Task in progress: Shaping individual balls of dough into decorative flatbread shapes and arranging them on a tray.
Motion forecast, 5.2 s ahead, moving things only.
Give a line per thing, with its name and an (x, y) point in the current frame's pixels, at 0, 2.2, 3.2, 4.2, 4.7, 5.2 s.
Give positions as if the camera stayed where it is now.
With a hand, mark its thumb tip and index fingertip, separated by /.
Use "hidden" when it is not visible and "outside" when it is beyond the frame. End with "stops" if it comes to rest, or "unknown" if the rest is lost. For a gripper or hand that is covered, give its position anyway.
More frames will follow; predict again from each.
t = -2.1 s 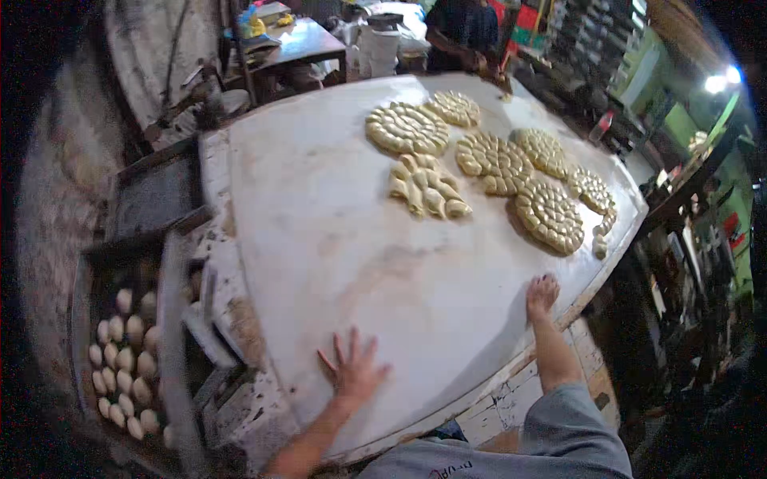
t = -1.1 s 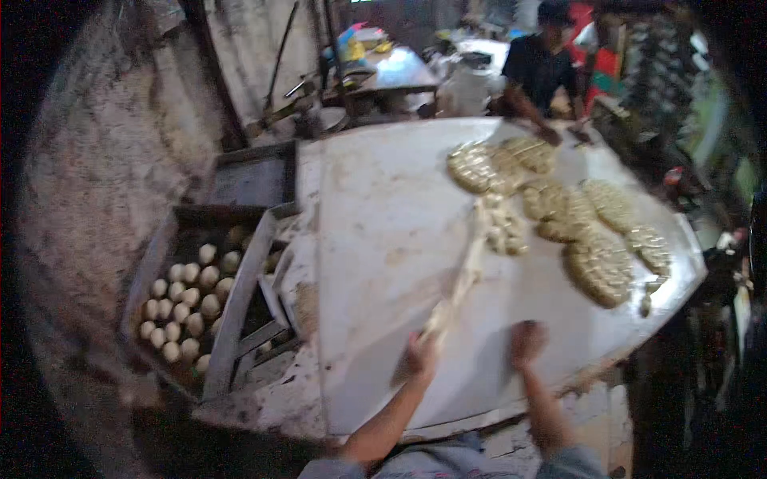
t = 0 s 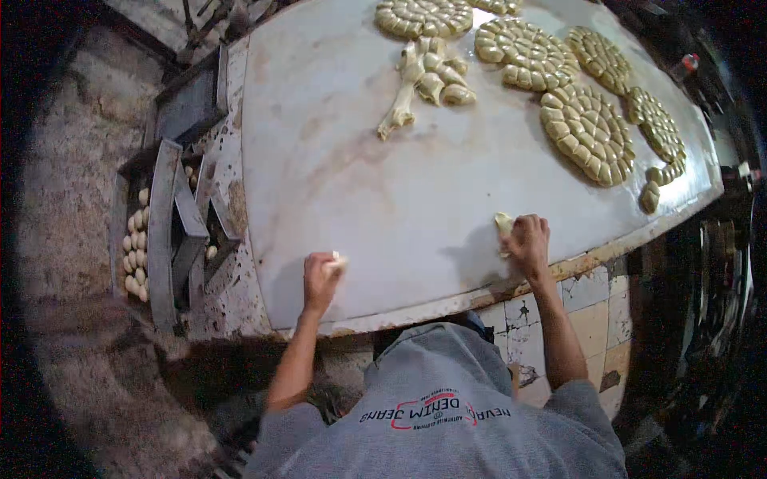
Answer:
small dough piece: (505, 229) (79, 165) hidden hidden hidden hidden
small dough piece: hidden hidden (406, 109) (342, 290) (370, 224) (321, 234)
small dough piece: hidden hidden hidden (484, 177) (504, 194) (498, 156)
left hand: (344, 261)/(334, 258) (128, 366)/(136, 342) (413, 119)/(387, 102) (344, 290)/(342, 289) (389, 206)/(384, 215) (329, 228)/(322, 230)
right hand: (514, 223)/(520, 218) (81, 178)/(82, 163) (486, 200)/(497, 193) (484, 168)/(486, 168) (479, 202)/(494, 197) (482, 149)/(485, 144)

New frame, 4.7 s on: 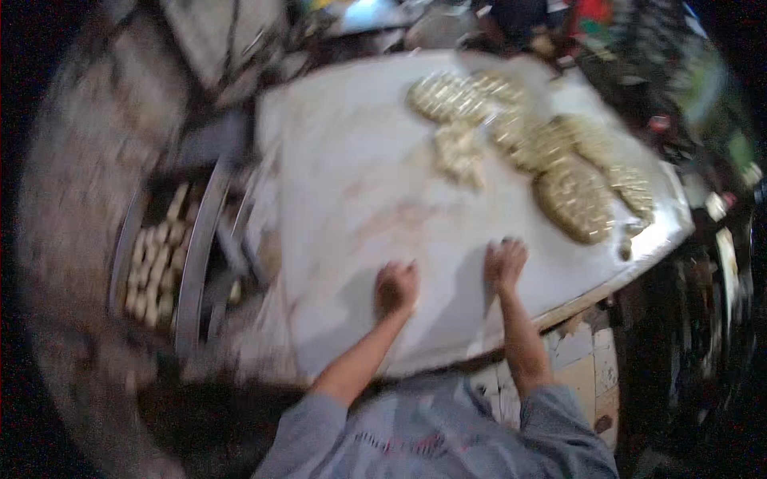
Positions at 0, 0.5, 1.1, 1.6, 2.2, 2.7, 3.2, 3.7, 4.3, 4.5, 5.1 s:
small dough piece: (399, 284) (348, 292) (359, 335) (382, 324) (354, 319) (260, 271) hidden hidden hidden hidden hidden
small dough piece: (503, 260) (500, 229) (486, 307) (486, 295) (512, 279) (515, 268) (164, 207) (202, 184) hidden hidden hidden
small dough piece: hidden hidden hidden hidden hidden hidden hidden hidden hidden (435, 177) (410, 258)
left hand: (417, 268)/(410, 276) (355, 287)/(349, 288) (377, 322)/(366, 314) (390, 320)/(388, 317) (358, 310)/(354, 311) (257, 288)/(271, 265) (118, 223)/(126, 213) (188, 422)/(203, 416) (443, 224)/(434, 212) (443, 173)/(433, 173) (413, 252)/(409, 254)
right hand: (483, 268)/(495, 263) (488, 223)/(489, 219) (490, 292)/(491, 281) (475, 284)/(480, 277) (503, 265)/(506, 263) (501, 271)/(511, 266) (163, 206)/(165, 181) (194, 188)/(194, 176) (516, 253)/(520, 253) (505, 249)/(509, 248) (458, 161)/(465, 156)

